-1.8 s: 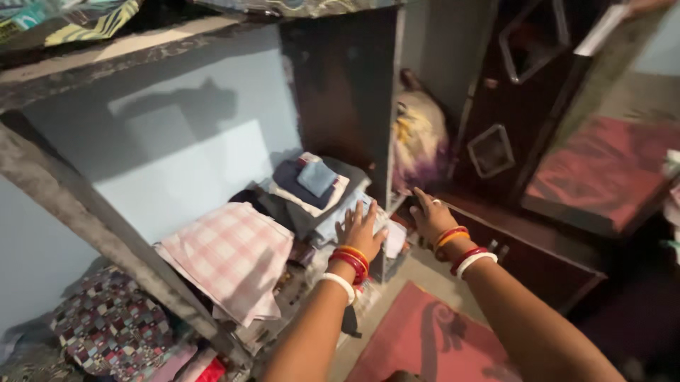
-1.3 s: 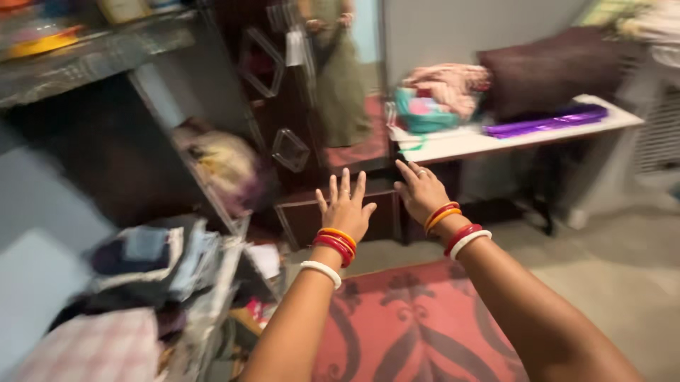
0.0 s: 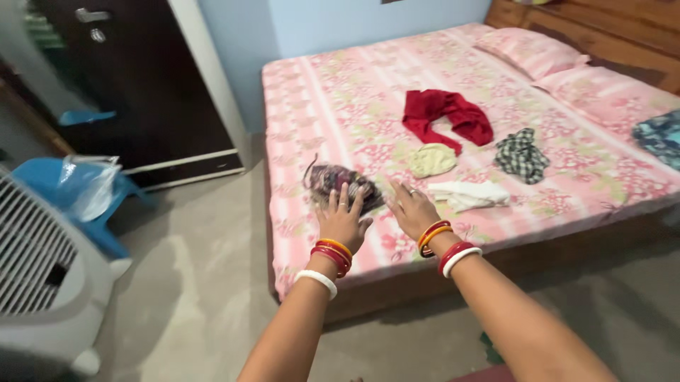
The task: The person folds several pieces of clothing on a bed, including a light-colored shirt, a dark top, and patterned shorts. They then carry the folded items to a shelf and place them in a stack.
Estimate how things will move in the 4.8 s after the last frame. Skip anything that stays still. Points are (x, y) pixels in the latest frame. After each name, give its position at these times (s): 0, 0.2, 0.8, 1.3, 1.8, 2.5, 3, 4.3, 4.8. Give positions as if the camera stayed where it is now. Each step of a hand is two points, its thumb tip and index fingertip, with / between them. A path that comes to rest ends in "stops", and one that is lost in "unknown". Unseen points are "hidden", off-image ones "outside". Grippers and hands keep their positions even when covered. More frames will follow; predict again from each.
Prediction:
dark patterned drawstring garment: (342, 186) (342, 186) (342, 186) (351, 180) (348, 189) (355, 172) (377, 146) outside hidden
left hand: (371, 220)/(361, 188) (364, 196)/(355, 168) (338, 172)/(327, 159) (345, 187)/(327, 198) (340, 191)/(328, 202) (337, 169)/(343, 175) (350, 133)/(370, 146) outside unknown
right hand: (391, 203)/(395, 180) (386, 183)/(391, 162) (354, 162)/(356, 147) (350, 190)/(346, 174) (358, 188)/(365, 175) (371, 173)/(370, 178) (400, 152)/(392, 155) outside unknown

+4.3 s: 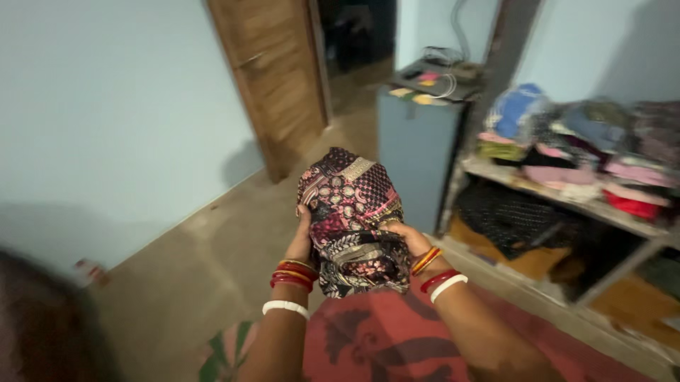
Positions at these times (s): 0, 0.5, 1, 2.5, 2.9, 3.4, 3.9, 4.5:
dark patterned drawstring garment: (351, 223) (472, 178) (570, 157) outside (672, 57) (672, 57) hidden hidden
left hand: (302, 204)/(334, 207) (440, 150)/(455, 156) (540, 130)/(551, 139) (648, 127)/(633, 128) (627, 96)/(612, 95) (605, 40)/(594, 27) (414, 18)/(394, 1) (197, 67)/(154, 53)
right hand: (386, 225)/(378, 228) (509, 197)/(495, 196) (607, 198)/(594, 194) (658, 140)/(663, 117) (645, 98)/(664, 79) (629, 31)/(640, 16) outside (229, 34)/(213, 5)

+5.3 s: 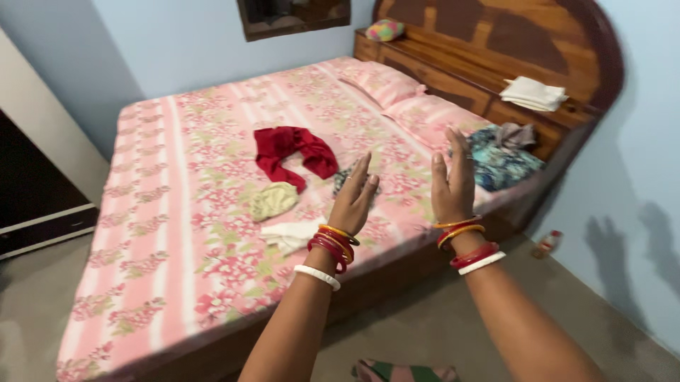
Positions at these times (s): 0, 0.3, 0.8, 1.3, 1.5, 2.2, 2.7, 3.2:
white folded cloth: (291, 235) (291, 235) (291, 235) (297, 227) (299, 226) (248, 172) (266, 191) (238, 175)
pale yellow shorts: (273, 201) (273, 201) (273, 201) (273, 201) (273, 201) (273, 201) (273, 201) (249, 170)
left hand: (376, 179)/(368, 153) (312, 162)/(306, 144) (259, 152)/(255, 144) (256, 185)/(253, 184) (260, 199)/(257, 200) (212, 197)/(216, 201) (234, 212)/(236, 220) (216, 176)/(236, 181)
right hand: (437, 155)/(448, 131) (372, 136)/(380, 116) (309, 132)/(314, 120) (309, 220)/(320, 218) (310, 223)/(320, 229) (262, 172)/(265, 170) (276, 192)/(283, 192) (244, 172)/(245, 173)

